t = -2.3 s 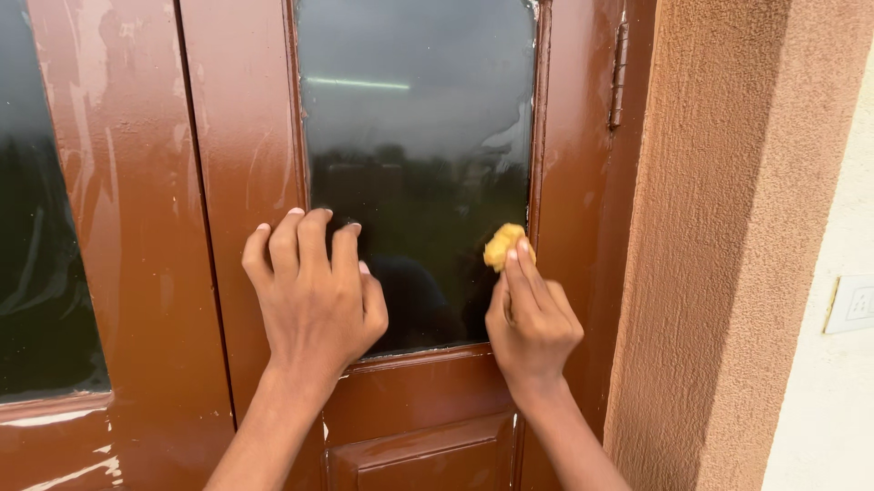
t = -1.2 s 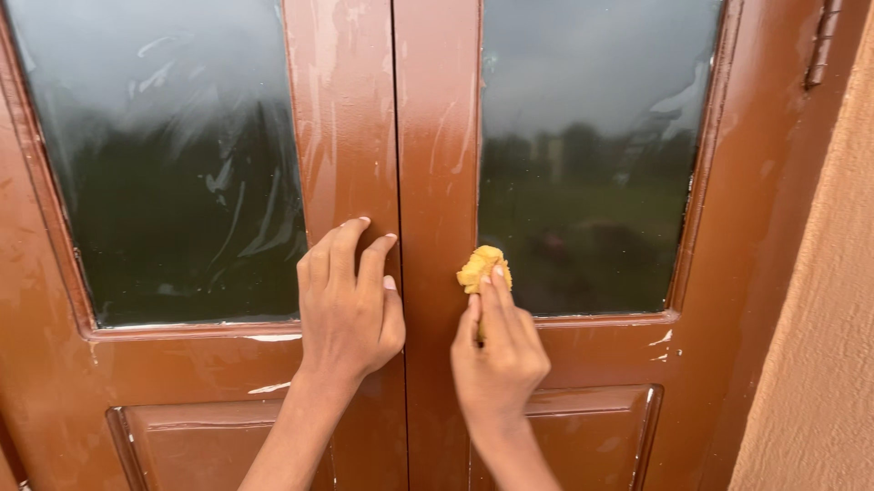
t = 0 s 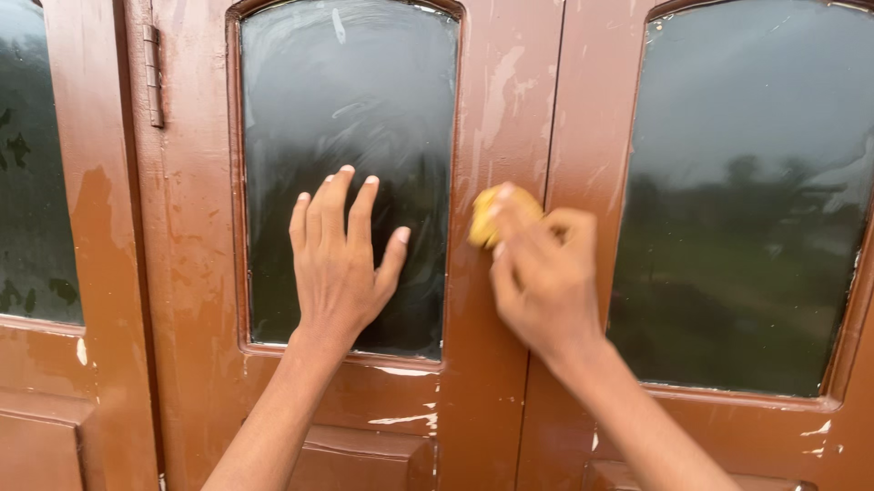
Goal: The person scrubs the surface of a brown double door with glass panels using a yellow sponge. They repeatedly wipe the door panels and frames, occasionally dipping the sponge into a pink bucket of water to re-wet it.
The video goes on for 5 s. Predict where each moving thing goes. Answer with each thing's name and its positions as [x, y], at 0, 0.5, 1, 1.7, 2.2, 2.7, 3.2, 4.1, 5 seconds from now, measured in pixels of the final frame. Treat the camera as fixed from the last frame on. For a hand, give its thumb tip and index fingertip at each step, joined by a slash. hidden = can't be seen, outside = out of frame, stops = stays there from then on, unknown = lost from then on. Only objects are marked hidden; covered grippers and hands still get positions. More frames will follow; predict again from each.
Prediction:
yellow sponge: [500, 215] [394, 280] [318, 279] [233, 289] [162, 209] [105, 273] [106, 328] [175, 359] [434, 392]
left hand: [400, 229]/[368, 180] [327, 245]/[306, 194] [261, 223]/[247, 179] [172, 211]/[166, 166] [95, 197]/[77, 141] [70, 202]/[67, 152] [66, 242]/[63, 193] [109, 332]/[83, 281] [144, 363]/[155, 309]
right hand: [508, 254]/[494, 223] [417, 298]/[396, 255] [367, 308]/[323, 259] [255, 305]/[236, 279] [168, 242]/[139, 201] [137, 285]/[93, 256] [152, 338]/[93, 308] [189, 399]/[162, 352] [427, 437]/[435, 381]

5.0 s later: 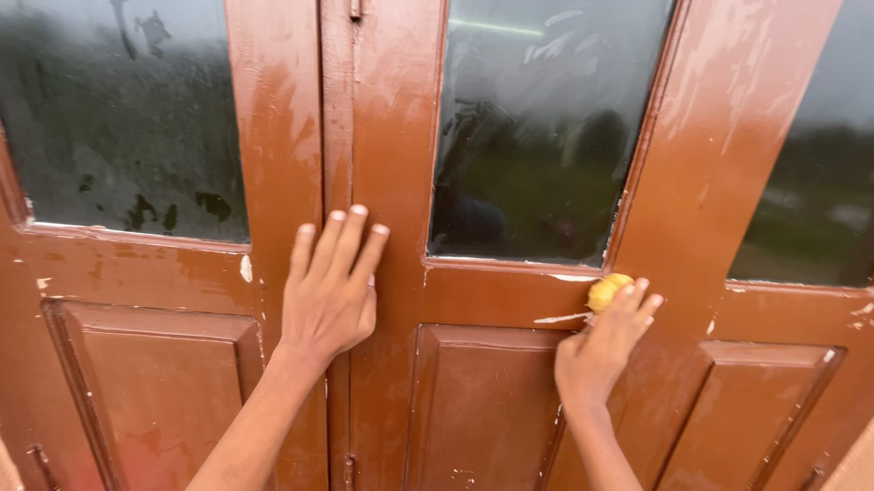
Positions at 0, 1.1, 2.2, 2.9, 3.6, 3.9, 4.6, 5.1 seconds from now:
yellow sponge: [610, 293] [342, 390] [353, 403] [357, 457] [392, 435] [380, 484] outside outside
left hand: [363, 275]/[375, 223] [310, 359]/[299, 320] [307, 387]/[304, 354] [298, 435]/[299, 412] [302, 438]/[304, 415] [310, 447]/[309, 423] outside/[307, 465] outside/[348, 488]
right hand: [595, 330]/[622, 283] [372, 409]/[341, 374] [365, 415]/[348, 396] [353, 474]/[364, 465] [378, 444]/[385, 441] [373, 485]/[383, 480] outside outside

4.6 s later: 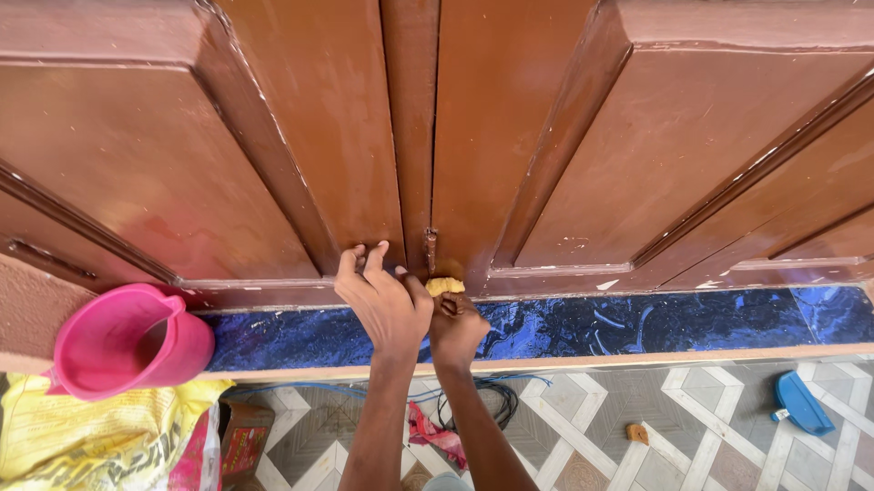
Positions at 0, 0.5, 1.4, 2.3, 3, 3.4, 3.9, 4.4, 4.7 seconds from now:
yellow sponge: [444, 288] [608, 285] [617, 283] [640, 285] [741, 279] [739, 265] [836, 225] [783, 200] [776, 225]
left hand: [399, 277]/[378, 244] [476, 292]/[431, 262] [487, 305]/[475, 270] [603, 287]/[554, 259] [657, 296]/[640, 253] [667, 284]/[671, 241] [712, 262]/[726, 211] [682, 254]/[702, 190] [674, 256]/[688, 193]
right hand: [436, 293]/[444, 292] [604, 287]/[610, 285] [609, 286]/[616, 286] [644, 290]/[648, 288] [738, 280]/[745, 281] [736, 271]/[748, 266] [818, 232]/[851, 223] [770, 222]/[807, 207] [765, 235]/[797, 232]

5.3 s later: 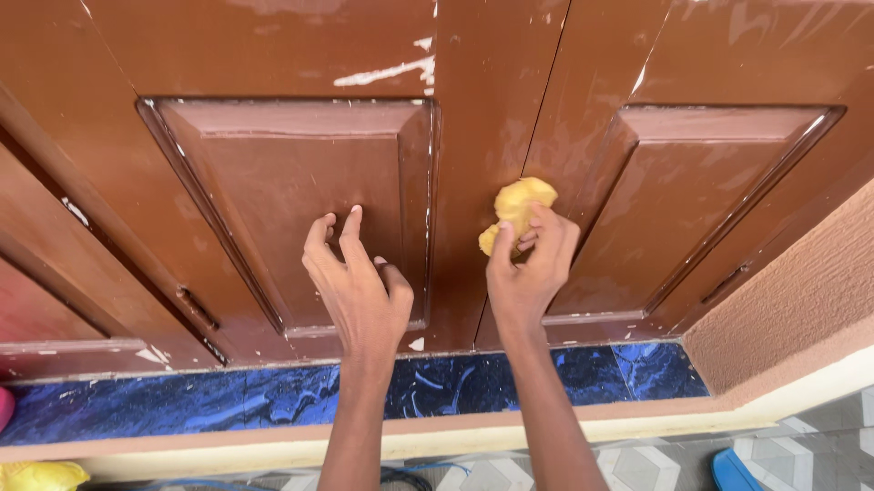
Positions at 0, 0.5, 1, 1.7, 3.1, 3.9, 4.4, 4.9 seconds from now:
yellow sponge: [519, 209] [514, 33] outside outside hidden hidden hidden hidden
left hand: [374, 269]/[356, 213] [291, 118]/[273, 59] outside outside outside unknown
right hand: [513, 225]/[539, 203] [509, 76]/[535, 24] outside outside unknown

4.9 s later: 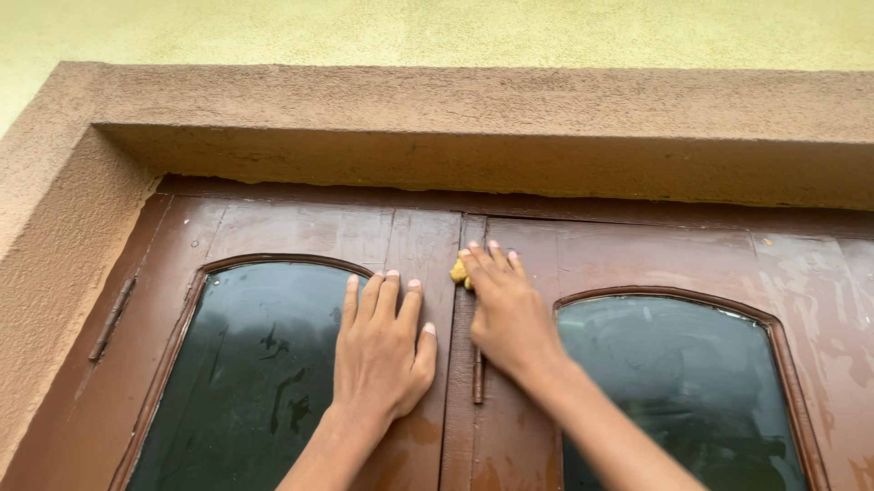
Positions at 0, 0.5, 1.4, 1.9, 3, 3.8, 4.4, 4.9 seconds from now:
yellow sponge: [463, 271] [423, 235] [265, 208] [128, 254] [109, 231] [38, 320] outside outside
left hand: [426, 327]/[410, 282] [340, 295]/[335, 250] [126, 270]/[148, 221] [78, 309]/[100, 242] outside outside outside outside
right hand: [488, 295]/[470, 251] [457, 265]/[433, 211] [270, 242]/[283, 192] [155, 267]/[133, 228] [131, 264]/[125, 219] [16, 364]/[52, 316] outside outside

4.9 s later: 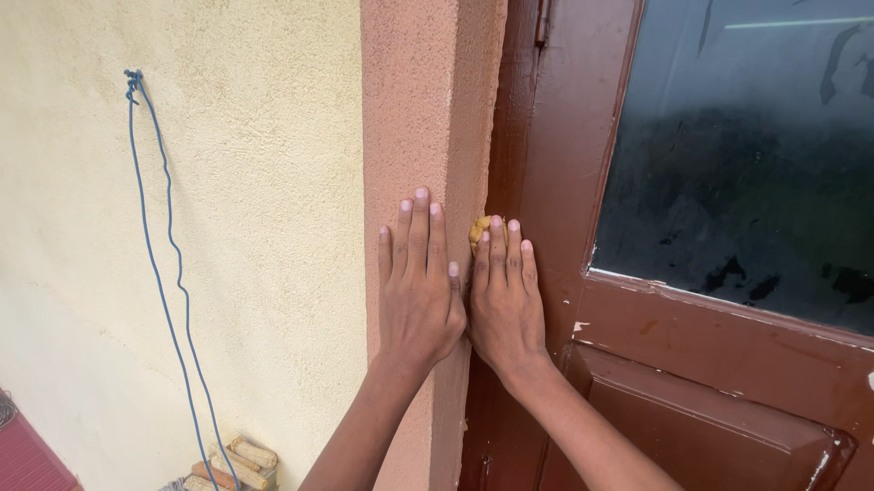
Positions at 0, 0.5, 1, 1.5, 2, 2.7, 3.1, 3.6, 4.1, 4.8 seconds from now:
yellow sponge: [479, 232] [469, 352] outside outside outside hidden hidden hidden hidden outside
left hand: [447, 263]/[431, 206] [454, 371]/[441, 330] outside/[471, 455] outside outside outside outside outside outside outside
right hand: [477, 285]/[490, 232] [477, 399]/[478, 351] outside outside outside outside outside outside outside outside

